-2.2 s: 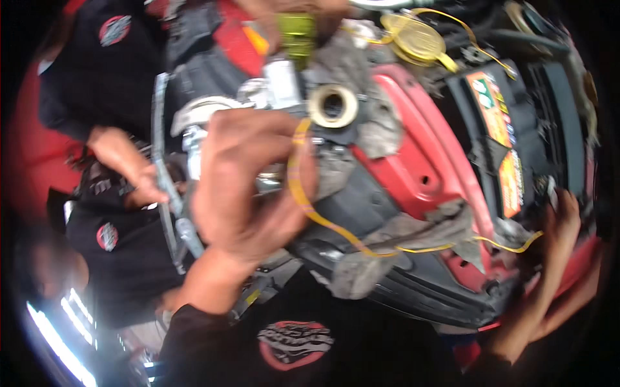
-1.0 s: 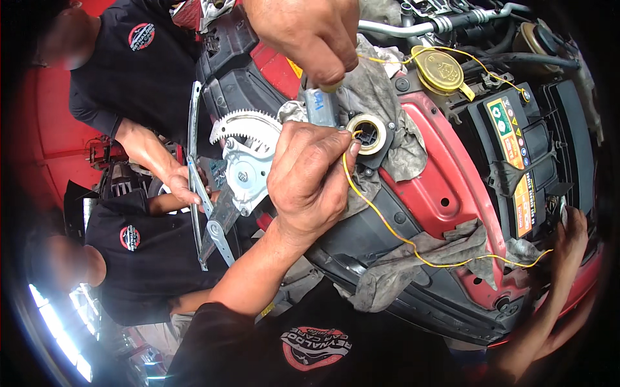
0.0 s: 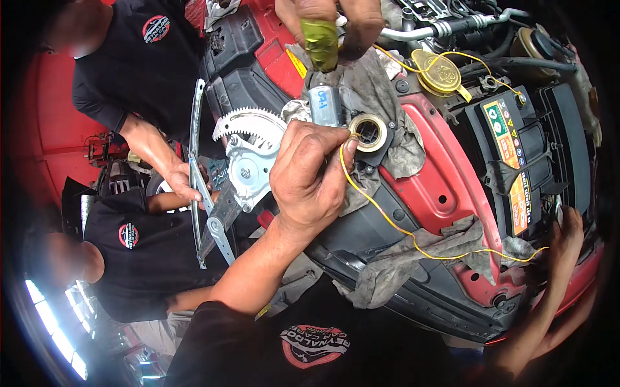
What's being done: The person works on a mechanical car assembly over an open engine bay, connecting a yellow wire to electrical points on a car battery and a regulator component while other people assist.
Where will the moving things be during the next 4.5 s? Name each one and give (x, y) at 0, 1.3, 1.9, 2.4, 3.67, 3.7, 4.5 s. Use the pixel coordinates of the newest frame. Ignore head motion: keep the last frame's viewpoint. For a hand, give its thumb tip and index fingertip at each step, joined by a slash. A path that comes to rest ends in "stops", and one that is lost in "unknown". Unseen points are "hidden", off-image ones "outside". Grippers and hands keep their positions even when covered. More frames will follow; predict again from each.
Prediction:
yellow wire: (414, 239) (404, 252) (408, 257) (412, 264) (418, 237) (418, 236) (422, 215)
left hand: (350, 144)/(345, 139) (311, 220)/(332, 200) (316, 222)/(331, 197) (320, 215)/(330, 205) (333, 163)/(326, 170) (330, 162)/(324, 171) (330, 152)/(327, 158)
right hand: (562, 226)/(566, 209) (562, 216)/(568, 206) (561, 218)/(567, 203) (563, 218)/(569, 203) (563, 220)/(570, 203) (563, 220)/(570, 203) (563, 210)/(568, 193)

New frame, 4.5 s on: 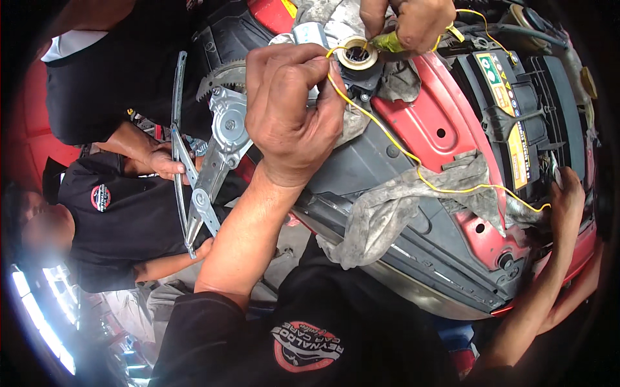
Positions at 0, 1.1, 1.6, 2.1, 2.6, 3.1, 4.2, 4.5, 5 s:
yellow wire: (419, 166) (412, 173) (431, 181) (447, 172) (449, 170) (450, 172) (449, 177) (450, 179) (451, 192)
left hand: (327, 70)/(326, 66) (309, 75)/(303, 69) (338, 73)/(333, 66) (347, 70)/(344, 65) (349, 74)/(350, 65) (351, 84)/(355, 69) (357, 96)/(356, 79) (359, 98)/(356, 86) (365, 107)/(357, 97)
right hand: (559, 186)/(563, 170) (557, 190)/(563, 174) (562, 194)/(567, 182) (564, 196)/(567, 182) (563, 193)/(567, 181) (562, 195)/(566, 182) (563, 195)/(567, 184) (562, 195)/(566, 185) (561, 200)/(567, 188)

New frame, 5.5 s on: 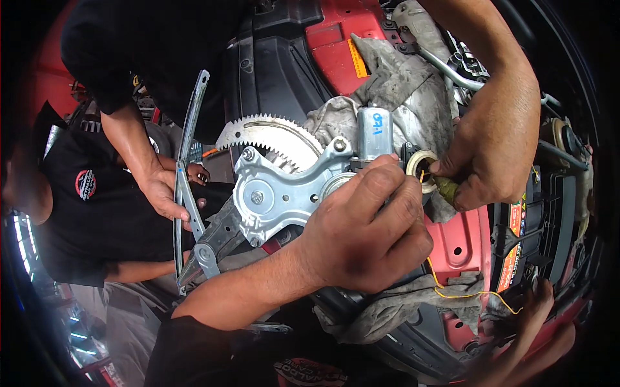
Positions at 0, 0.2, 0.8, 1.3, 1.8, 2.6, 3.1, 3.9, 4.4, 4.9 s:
yellow wire: (439, 288) (443, 294) (440, 296) (448, 297) (436, 301) (431, 295) (438, 288) stops
left hand: (407, 220)/(405, 215) (405, 218)/(402, 222) (404, 215)/(401, 219) (402, 232)/(394, 233) (362, 266)/(372, 276) (358, 269)/(354, 274) (365, 224)/(392, 231) (394, 212)/(407, 215) (394, 204)/(405, 205) (396, 214)/(407, 206)

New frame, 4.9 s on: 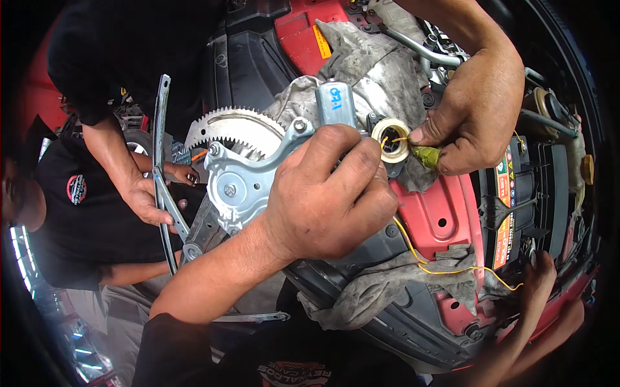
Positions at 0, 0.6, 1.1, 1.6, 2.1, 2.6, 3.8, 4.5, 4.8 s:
left hand: (367, 185)/(374, 172) (371, 193)/(364, 190) (365, 190)/(367, 188) (367, 202)/(363, 198) (358, 210)/(356, 212) (360, 195)/(364, 193) (360, 190)/(363, 193) (353, 197)/(358, 190) (355, 197)/(362, 192)

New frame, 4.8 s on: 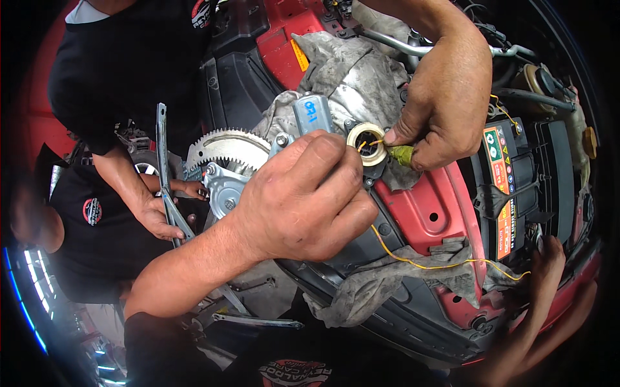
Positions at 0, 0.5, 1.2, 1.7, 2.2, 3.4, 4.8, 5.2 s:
yellow wire: (415, 264) (413, 265) (430, 269) (414, 263) (410, 261) (403, 266) (404, 273) (405, 266)
left hand: (337, 199)/(338, 193) (335, 198)/(335, 195) (292, 170)/(314, 165) (330, 194)/(336, 181) (335, 200)/(332, 186) (325, 245)/(351, 218) (294, 229)/(304, 199) (319, 198)/(339, 161)
right hand: (541, 252)/(546, 247) (540, 254)/(544, 245) (537, 256)/(544, 246) (544, 259)/(550, 244) (544, 254)/(549, 241) (541, 251)/(547, 239) (532, 253)/(533, 238) (537, 258)/(537, 242)

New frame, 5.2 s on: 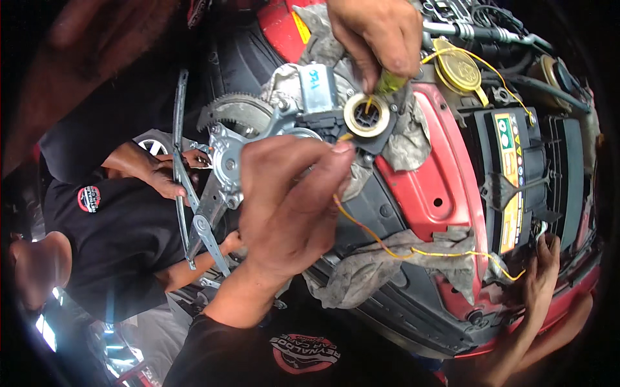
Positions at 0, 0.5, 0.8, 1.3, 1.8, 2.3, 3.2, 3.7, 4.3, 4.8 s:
left hand: (329, 181)/(351, 146) (352, 152)/(364, 132) (354, 148)/(372, 138) (356, 157)/(379, 146) (356, 157)/(377, 148) (354, 155)/(372, 146) (363, 165)/(369, 147) (358, 171)/(366, 150) (361, 171)/(367, 152) (359, 173)/(364, 157)

